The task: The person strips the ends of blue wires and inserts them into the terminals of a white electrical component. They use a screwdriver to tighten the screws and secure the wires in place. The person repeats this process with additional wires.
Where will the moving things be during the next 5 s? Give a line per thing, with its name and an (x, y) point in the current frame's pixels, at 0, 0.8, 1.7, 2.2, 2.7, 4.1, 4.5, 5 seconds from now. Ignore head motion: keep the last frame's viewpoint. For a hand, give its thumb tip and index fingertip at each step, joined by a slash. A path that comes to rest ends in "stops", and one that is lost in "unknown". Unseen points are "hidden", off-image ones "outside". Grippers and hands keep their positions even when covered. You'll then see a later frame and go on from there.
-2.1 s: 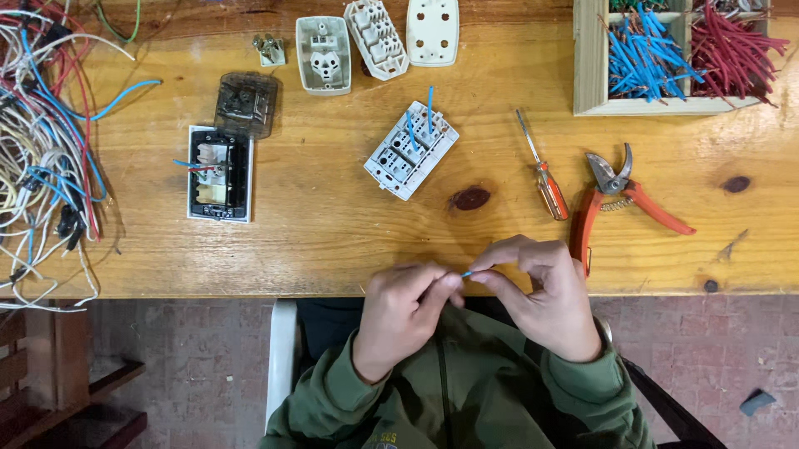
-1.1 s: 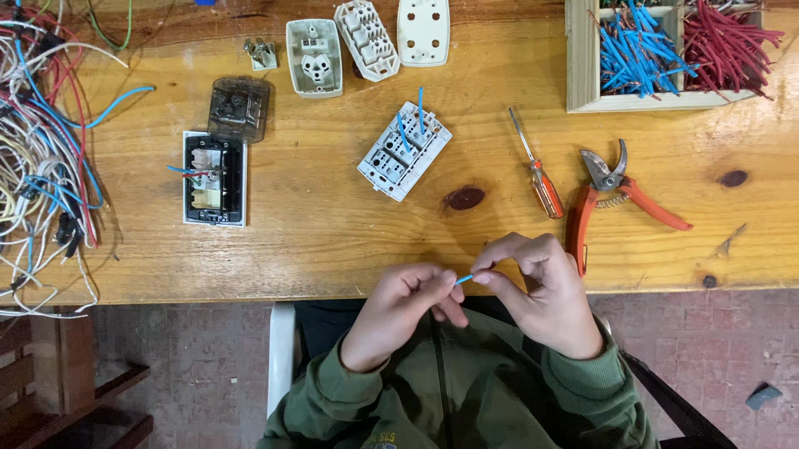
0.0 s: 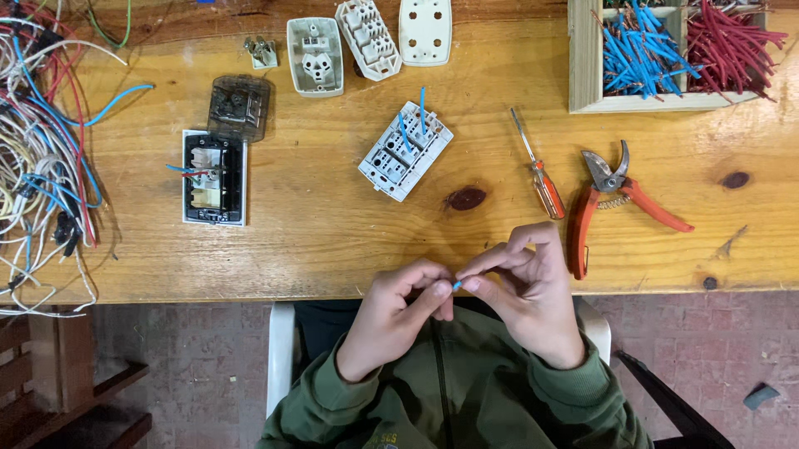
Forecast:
short blue wire: (456, 287) (459, 286) (453, 284) (439, 304) (433, 307) (434, 181) (429, 180) (427, 180)
left hand: (448, 284)/(458, 290) (452, 287)/(461, 297) (453, 289)/(459, 298) (446, 285)/(459, 301) (433, 301)/(435, 319) (419, 188)/(385, 149) (416, 190)/(383, 151) (412, 190)/(379, 152)
right hand: (465, 283)/(507, 256) (470, 277)/(498, 234) (462, 276)/(491, 258) (456, 292)/(488, 249) (450, 284)/(470, 239) (428, 176)/(426, 176) (424, 176)/(424, 178) (418, 178)/(422, 180)

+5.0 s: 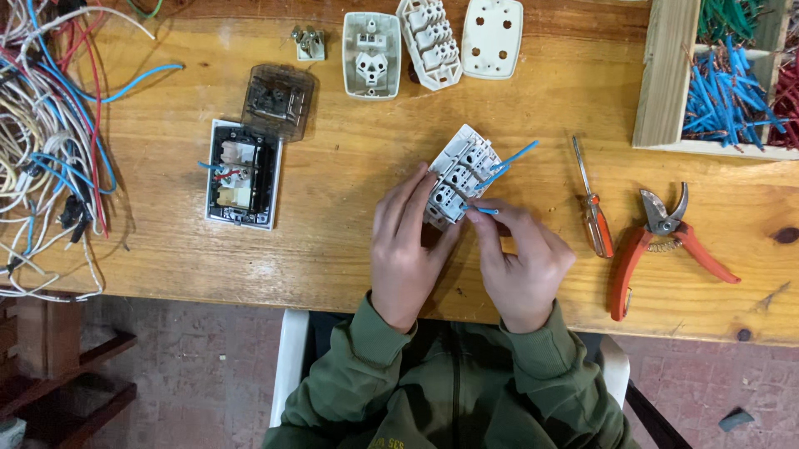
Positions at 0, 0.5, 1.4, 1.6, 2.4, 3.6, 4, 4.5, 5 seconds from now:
short blue wire: (484, 211) (469, 210) (463, 204) (461, 195) (459, 208) (448, 199) (435, 187) stops
white triple switch module: (461, 175) (460, 178) (487, 188) (491, 189) (492, 188) (491, 187) (484, 185) stops
orange-handled screwdriver: (592, 200) (592, 200) (519, 252) (514, 253) (512, 256) (503, 252) (505, 243) (508, 239) (508, 237)
left hand: (461, 216)/(434, 174) (461, 217)/(431, 176) (479, 219)/(454, 191) (458, 206)/(458, 189) (460, 209)/(466, 206) (455, 204)/(459, 204) (446, 203)/(452, 195) stops
right hand: (474, 207)/(478, 210) (456, 209)/(468, 210) (533, 263)/(538, 256) (528, 264)/(534, 256) (529, 265)/(536, 257) (521, 267)/(534, 259) (531, 278)/(553, 265) (541, 274)/(560, 267) (537, 269)/(575, 254)

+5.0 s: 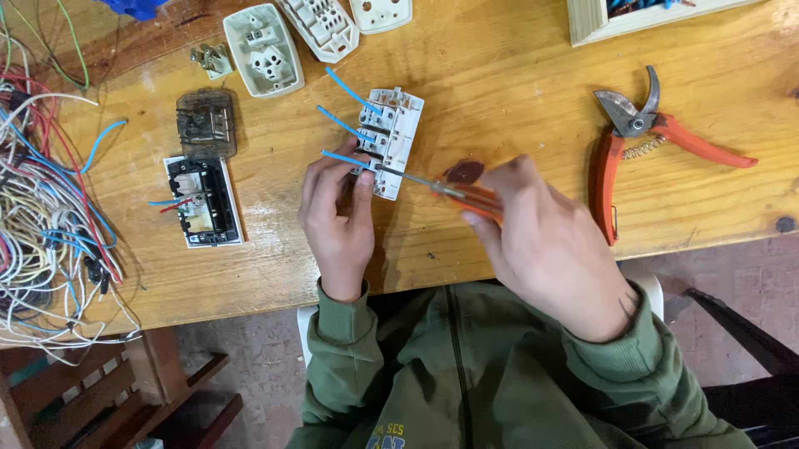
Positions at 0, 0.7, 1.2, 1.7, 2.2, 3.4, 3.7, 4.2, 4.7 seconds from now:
short blue wire: (346, 160) (342, 157) (353, 161) (364, 161) (360, 159) (356, 161) (362, 163) stops
orange-handled screwdriver: (441, 188) (428, 194) (437, 193) (440, 183) (441, 184) (412, 178) (433, 185) (405, 180) (447, 193)
right hand: (471, 214)/(499, 187) (481, 209)/(437, 191) (439, 209)/(449, 174) (471, 186)/(441, 173) (443, 182)/(438, 176) (474, 185)/(417, 172) (431, 197)/(414, 183) (445, 184)/(410, 173) (427, 209)/(409, 186)

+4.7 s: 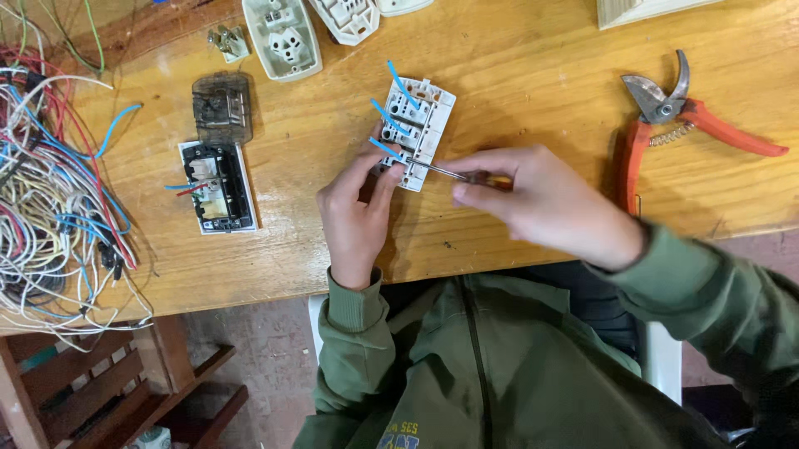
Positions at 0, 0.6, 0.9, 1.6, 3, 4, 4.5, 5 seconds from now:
orange-handled screwdriver: (472, 178) (431, 167) (471, 183) (461, 180) (452, 172) (442, 170) (468, 175) (430, 160)
right hand: (452, 194)/(432, 171) (452, 200)/(432, 166) (458, 196)/(441, 165) (459, 190)/(429, 168) (498, 184)/(445, 168) (469, 193)/(450, 171) (455, 189)/(435, 170) (479, 172)/(441, 159)

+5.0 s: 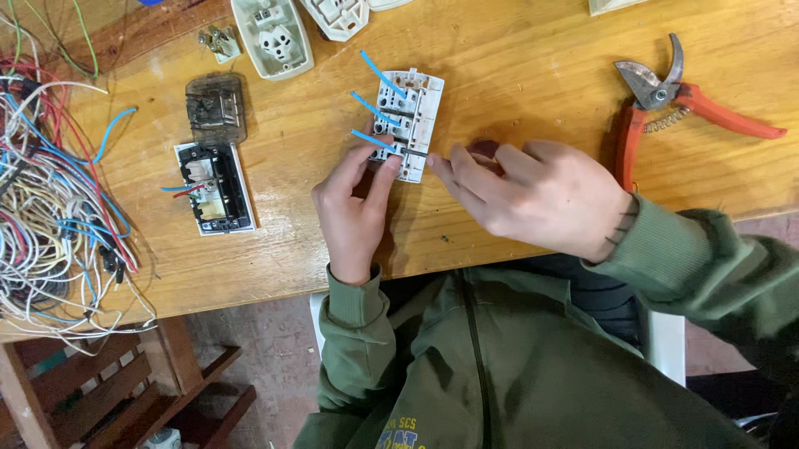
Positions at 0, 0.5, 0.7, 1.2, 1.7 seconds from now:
orange-handled screwdriver: (424, 156) (454, 172) (476, 176) (470, 169) (474, 177)
right hand: (473, 167)/(435, 155) (458, 179)/(441, 164) (461, 201)/(457, 141) (473, 180)/(441, 164) (456, 183)/(431, 162)

